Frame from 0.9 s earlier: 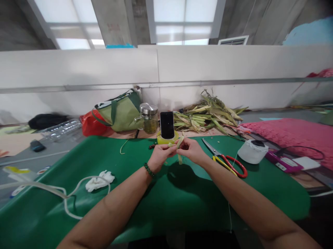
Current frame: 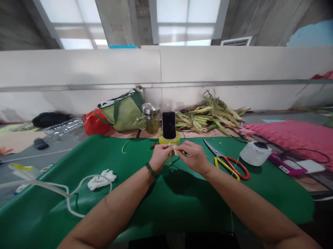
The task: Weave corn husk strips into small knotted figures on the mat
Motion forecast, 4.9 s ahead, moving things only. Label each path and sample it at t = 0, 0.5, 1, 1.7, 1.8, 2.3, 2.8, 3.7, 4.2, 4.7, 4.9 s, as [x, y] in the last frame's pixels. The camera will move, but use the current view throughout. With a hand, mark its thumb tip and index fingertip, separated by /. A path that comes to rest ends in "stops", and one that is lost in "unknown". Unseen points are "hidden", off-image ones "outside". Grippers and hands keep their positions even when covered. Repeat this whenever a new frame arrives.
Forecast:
long pale green corn husk strip: [175, 149] [174, 149] [174, 152] [176, 157] [177, 156] [175, 155] [176, 155] [172, 156] [171, 161] [170, 159] [173, 153]
left hand: [179, 146]/[176, 150] [177, 144]/[176, 145] [181, 150]/[180, 150] [182, 157]/[179, 159] [183, 158]/[179, 162] [184, 163]/[182, 161] [184, 150]/[181, 158] [179, 147]/[172, 155] [181, 149]/[170, 156] [180, 148]/[172, 155] [181, 148]/[176, 153]
right hand: [179, 149]/[175, 152] [182, 148]/[180, 151] [182, 149]/[182, 149] [180, 163]/[179, 163] [180, 160]/[179, 161] [177, 155]/[179, 155] [181, 148]/[180, 149] [175, 159]/[176, 161] [175, 161]/[174, 160] [173, 158]/[174, 159] [176, 153]/[177, 155]

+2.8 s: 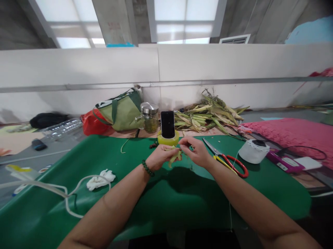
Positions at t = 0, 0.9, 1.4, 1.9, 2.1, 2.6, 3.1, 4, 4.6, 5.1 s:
long pale green corn husk strip: [175, 154] [171, 155] [170, 160] [169, 158] [172, 152] [177, 147] [174, 146] stops
left hand: [182, 149]/[180, 157] [178, 146]/[171, 154] [180, 148]/[169, 155] [179, 147]/[171, 154] [180, 147]/[175, 152] [181, 145]/[180, 146] [178, 146]/[176, 145] [177, 148]/[177, 144] [177, 148]/[172, 140] [176, 147]/[170, 142]
right hand: [180, 147]/[179, 148] [174, 158]/[175, 160] [174, 160]/[173, 159] [172, 157]/[173, 158] [175, 152]/[176, 154] [177, 145]/[182, 148] [174, 150]/[179, 154] [178, 150]/[180, 153] [177, 149]/[173, 149] [178, 153]/[171, 153]

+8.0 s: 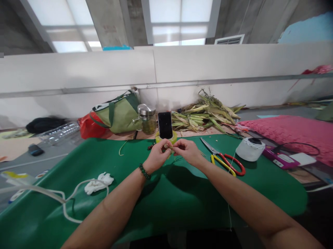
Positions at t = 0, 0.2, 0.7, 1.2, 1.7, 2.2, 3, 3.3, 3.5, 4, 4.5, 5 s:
long pale green corn husk strip: [171, 146] [171, 145] [172, 147] [172, 146] [171, 145] [175, 149] [175, 149] [176, 151] [175, 151] [173, 150] [172, 152] [172, 154]
left hand: [172, 150]/[171, 149] [172, 149]/[172, 147] [174, 151]/[173, 149] [178, 150]/[172, 146] [175, 149]/[171, 147] [177, 152]/[172, 150] [177, 145]/[173, 154] [179, 154]/[169, 161] [177, 156]/[170, 158] [178, 151]/[178, 152] [177, 153]/[177, 160] [179, 157]/[178, 163]
right hand: [171, 148]/[172, 149] [171, 148]/[170, 148] [175, 149]/[176, 151] [175, 146]/[177, 150] [174, 150]/[174, 153] [173, 147]/[176, 151] [176, 145]/[178, 150] [177, 145]/[179, 149] [179, 142]/[181, 147] [176, 143]/[178, 148] [177, 144]/[180, 149] [172, 149]/[180, 158]

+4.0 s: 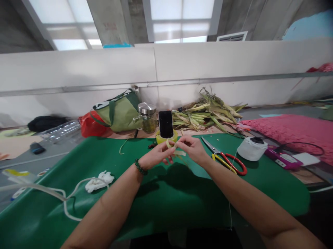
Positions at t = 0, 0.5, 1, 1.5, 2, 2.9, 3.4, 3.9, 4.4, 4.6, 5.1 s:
long pale green corn husk strip: [174, 149] [172, 151] [173, 153] [171, 149] [172, 149] [170, 153] [176, 158] [175, 159] [174, 159] [175, 156] [176, 159]
left hand: [178, 150]/[178, 151] [177, 152]/[177, 159] [179, 156]/[179, 162] [176, 150]/[177, 153] [176, 150]/[171, 155] [178, 158]/[172, 161] [180, 157]/[178, 160] [180, 156]/[173, 162] [178, 156]/[174, 160] [177, 151]/[174, 158] [179, 157]/[179, 160]
right hand: [177, 142]/[179, 147] [178, 143]/[181, 148] [173, 148]/[181, 158] [174, 143]/[181, 155] [173, 149]/[181, 156] [171, 154]/[174, 152] [175, 146]/[181, 150] [172, 147]/[180, 152] [173, 145]/[178, 152] [171, 146]/[179, 156] [173, 146]/[183, 152]

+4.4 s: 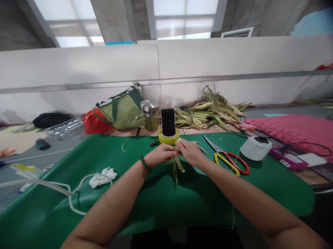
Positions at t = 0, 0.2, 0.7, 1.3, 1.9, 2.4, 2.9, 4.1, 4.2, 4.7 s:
right hand: [175, 143]/[180, 151] [173, 144]/[181, 154] [175, 144]/[185, 150] [174, 146]/[182, 155] [177, 149]/[185, 156] [173, 146]/[180, 150] [174, 152]/[182, 158] [175, 149]/[183, 155] [175, 149]/[183, 155] [174, 153]/[183, 159]

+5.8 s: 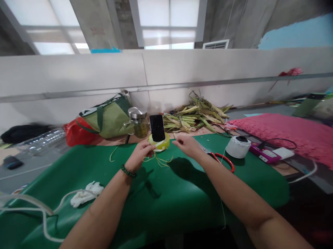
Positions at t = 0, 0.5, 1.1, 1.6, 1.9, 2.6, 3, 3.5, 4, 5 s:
long pale green corn husk strip: [157, 147] [159, 151] [159, 152] [160, 151] [160, 151] [158, 151] [159, 152] [162, 154] [162, 157] [162, 153]
small knotted corn husk figure: [182, 149] [180, 148] [173, 146] [172, 147] [171, 147] [176, 149] [177, 151] [177, 156] [178, 164] [177, 160]
left hand: [157, 146]/[154, 151] [161, 149]/[158, 155] [163, 152]/[159, 157] [163, 152]/[158, 157] [163, 152]/[160, 157] [162, 150]/[157, 156] [163, 152]/[159, 156] [166, 153]/[162, 158] [166, 159]/[165, 162] [165, 153]/[162, 157]
right hand: [174, 142]/[177, 148] [184, 150]/[184, 150] [175, 151]/[179, 150] [173, 154]/[177, 152] [173, 155]/[178, 153] [175, 157]/[177, 149] [176, 159]/[179, 152] [162, 153]/[167, 157] [163, 154]/[171, 160] [166, 146]/[168, 154]

